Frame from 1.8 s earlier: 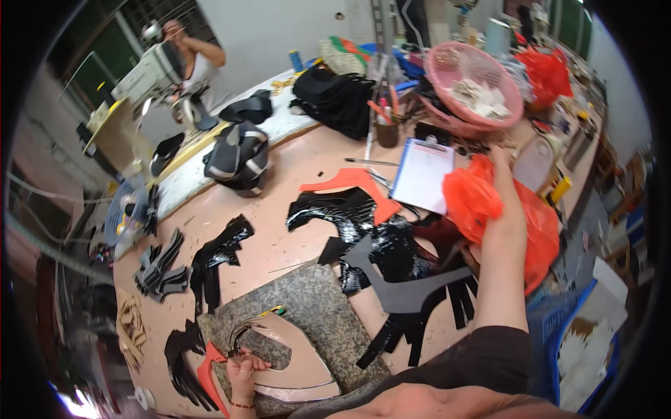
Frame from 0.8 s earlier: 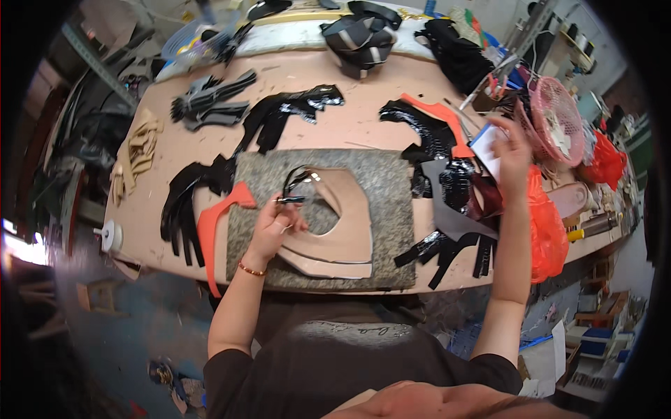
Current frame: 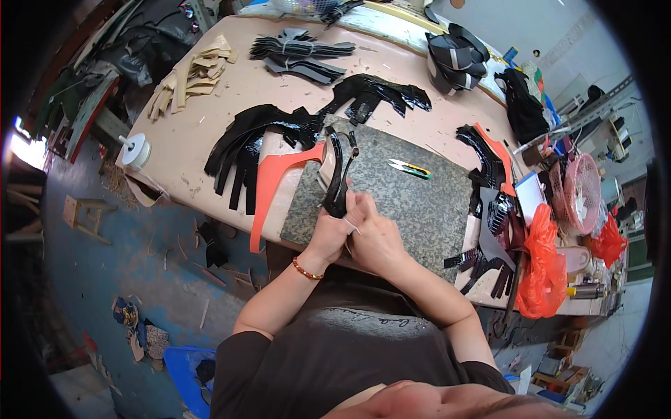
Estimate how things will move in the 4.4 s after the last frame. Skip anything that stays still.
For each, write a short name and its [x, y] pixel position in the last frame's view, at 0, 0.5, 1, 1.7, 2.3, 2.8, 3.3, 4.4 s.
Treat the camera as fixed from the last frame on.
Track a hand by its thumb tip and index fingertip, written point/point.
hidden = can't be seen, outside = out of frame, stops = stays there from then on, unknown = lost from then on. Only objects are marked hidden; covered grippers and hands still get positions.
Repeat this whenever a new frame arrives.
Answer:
bundle of black leather pieces with tan backing: [337, 178] [344, 227] [292, 191] [282, 215] [283, 247] [126, 280] hidden hidden
left hand: [362, 204]/[355, 187] [349, 221]/[366, 225] [274, 217]/[260, 185] [258, 242]/[260, 210] [287, 247]/[272, 212] [136, 310]/[137, 300] [131, 272]/[130, 270] [446, 225]/[450, 223]
right hand: [353, 230]/[350, 206] [372, 197]/[368, 195] [389, 289]/[335, 236] [328, 264]/[286, 206] [285, 209]/[286, 202] [371, 187]/[363, 185] [425, 240]/[425, 235] [530, 164]/[531, 159]

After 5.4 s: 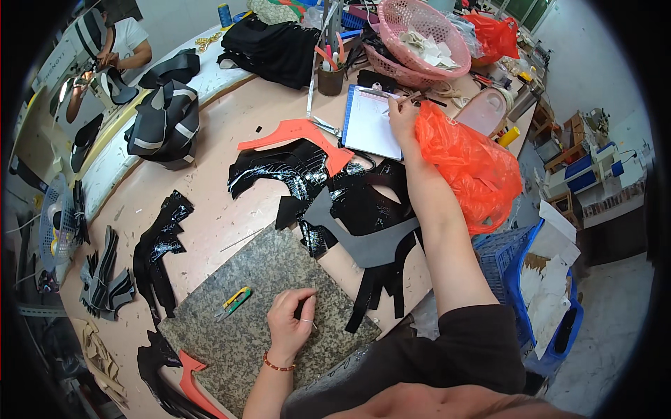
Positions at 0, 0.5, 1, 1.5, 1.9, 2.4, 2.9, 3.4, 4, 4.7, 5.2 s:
green and yellow thread snips: [235, 303] [235, 303] [235, 303] [235, 303] [235, 303] [235, 303] [235, 303] [235, 303] [235, 303] [235, 303] [227, 264]
writing pen: [407, 98] [403, 102] [401, 100] [410, 101] [414, 101] [389, 83] hidden hidden hidden hidden hidden
orange pattern template: [189, 383] [189, 383] [189, 383] [189, 383] [189, 383] [189, 383] [189, 383] [189, 383] [190, 376] [258, 374] [258, 342]
right hand: [389, 99]/[392, 105] [385, 101]/[388, 108] [383, 102]/[388, 107] [389, 99]/[391, 107] [401, 94]/[400, 98] [388, 90]/[399, 90] [313, 144]/[312, 134] [334, 287]/[320, 273] [269, 321]/[265, 311] [245, 228]/[244, 221] [251, 258]/[247, 240]

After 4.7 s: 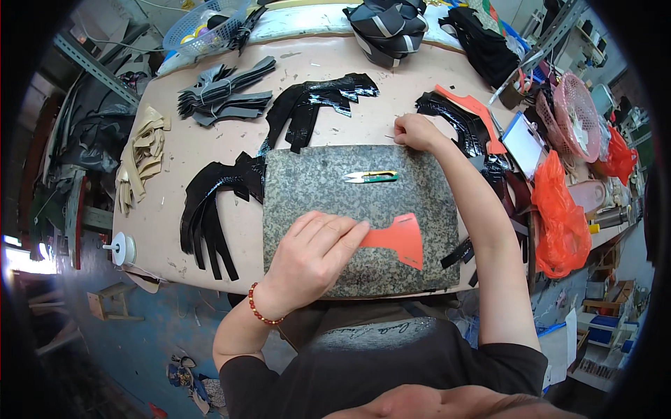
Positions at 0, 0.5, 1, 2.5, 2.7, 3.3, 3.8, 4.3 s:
green and yellow thread snips: [372, 177] [384, 148] hidden hidden hidden [404, 134] stops
orange pattern template: [372, 238] [354, 227] [361, 225] [328, 236] [328, 236] [334, 228] [334, 274] [223, 191]
stack of glossy black leather pieces: [208, 191] [208, 191] [208, 191] [219, 180] [211, 183] [164, 209] stops
pile of glossy black leather pieces: [312, 100] [312, 100] [315, 101] [319, 110] [328, 108] [335, 103] stops
glossy black leather piece: hidden hidden hidden hidden hidden [335, 63] [362, 145] [356, 195]
left hand: [347, 245]/[361, 225] [355, 229]/[359, 213] [357, 231]/[360, 217] [217, 202]/[208, 171] [190, 200]/[186, 174] [327, 233]/[321, 210] [309, 286]/[315, 281] [200, 216]/[208, 214]
right hand: [398, 141]/[400, 136] [398, 161]/[405, 146] [356, 92]/[377, 82] [349, 99]/[349, 92] [358, 98]/[362, 88] [351, 57]/[355, 48] [388, 150]/[391, 142] [379, 179]/[390, 172]

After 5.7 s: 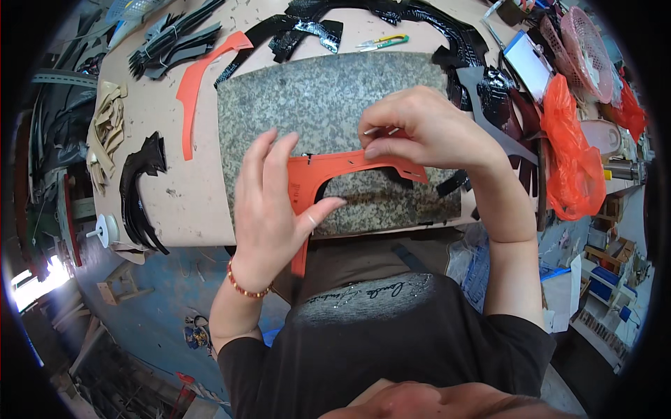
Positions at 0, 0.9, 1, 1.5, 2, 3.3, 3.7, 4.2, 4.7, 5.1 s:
orange slotted pattern template: [320, 168] [340, 169] [340, 168] [341, 167] [332, 170] [340, 164] [337, 164] [163, 189] [275, 135] [138, 229]
thin silver marking pen: [380, 131] [404, 143] [407, 144] [418, 150] [369, 149] [435, 176] [453, 176] hidden hidden hidden
glossy black leather piece: hidden hidden hidden hidden hidden hidden hidden [321, 170] [313, 200] [273, 127]
glossy black leather piece: hidden hidden hidden hidden hidden hidden hidden hidden [297, 179] [288, 159]
left hand: [317, 189]/[292, 141] [324, 189]/[318, 169] [324, 188]/[319, 168] [323, 187]/[319, 166] [328, 188]/[316, 176] [324, 190]/[318, 167] [321, 188]/[317, 167] [179, 221]/[178, 192] [255, 161]/[265, 143] [160, 238]/[155, 213]
right hand: [375, 153]/[380, 139] [396, 170]/[405, 146] [403, 161]/[411, 144] [395, 145]/[397, 146] [349, 148]/[345, 152] [414, 170]/[413, 176] [434, 171]/[427, 178] [353, 172]/[353, 162] [367, 201]/[370, 194] [298, 104]/[312, 96]

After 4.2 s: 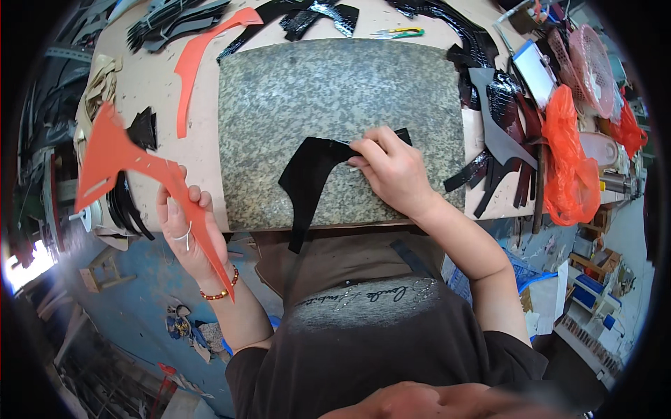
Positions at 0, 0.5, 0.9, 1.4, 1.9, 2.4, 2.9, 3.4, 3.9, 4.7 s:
orange slotted pattern template: [152, 168] [269, 121] [124, 209] [332, 155] [320, 223] [281, 163] [337, 149] stops
thin silver marking pen: hidden hidden hidden hidden hidden hidden [447, 170] [431, 167] [434, 195] [370, 118]
glossy black leather piece: [323, 157] [314, 188] [274, 110] [201, 108] [237, 113] stops
glossy black leather piece: hidden [330, 150] [254, 109] stops
left hand: [168, 205]/[167, 173] [255, 143]/[267, 124] [146, 224]/[141, 196] [316, 184]/[307, 155] [307, 235]/[289, 208] [264, 195]/[239, 170] [311, 160]/[323, 141] [315, 158]/[326, 140] [315, 158]/[326, 140] [319, 162]/[325, 146]
right hand: [357, 161]/[359, 151] [374, 192]/[379, 184] [306, 86]/[321, 78] [217, 72]/[230, 54] [269, 76]/[278, 50] [352, 131]/[350, 101] [428, 159]/[419, 167] [407, 160]/[412, 162] [415, 184]/[415, 189] [350, 121]/[350, 126]

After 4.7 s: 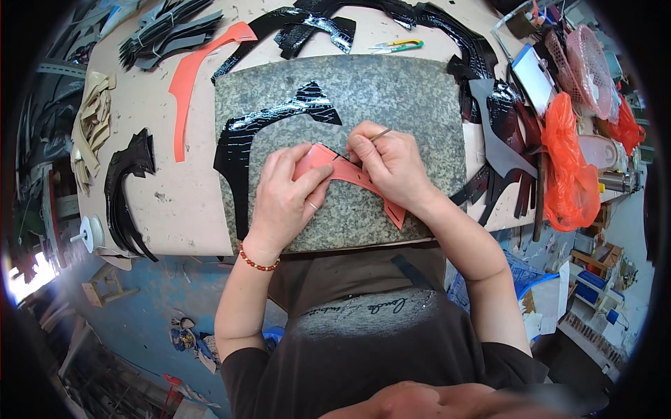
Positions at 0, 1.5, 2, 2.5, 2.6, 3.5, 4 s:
orange slotted pattern template: [341, 170] [132, 249] [156, 223] [214, 206] [326, 197] [367, 191] [368, 192]
thin silver marking pen: [372, 139] hidden hidden hidden hidden [458, 191] [479, 185]
glossy black leather piece: [275, 21] [274, 23] outside [346, 192] [349, 176] stops
left hand: [321, 183]/[327, 168] [140, 264]/[138, 233] [165, 244]/[166, 210] [222, 226]/[203, 206] [306, 225]/[293, 200] [348, 214]/[347, 195] [350, 214]/[349, 195]
right hand: [353, 143]/[352, 147] [306, 27]/[323, 14] outside [388, 183]/[397, 159] [452, 159]/[443, 154] [443, 179]/[436, 186] [457, 176]/[447, 184]

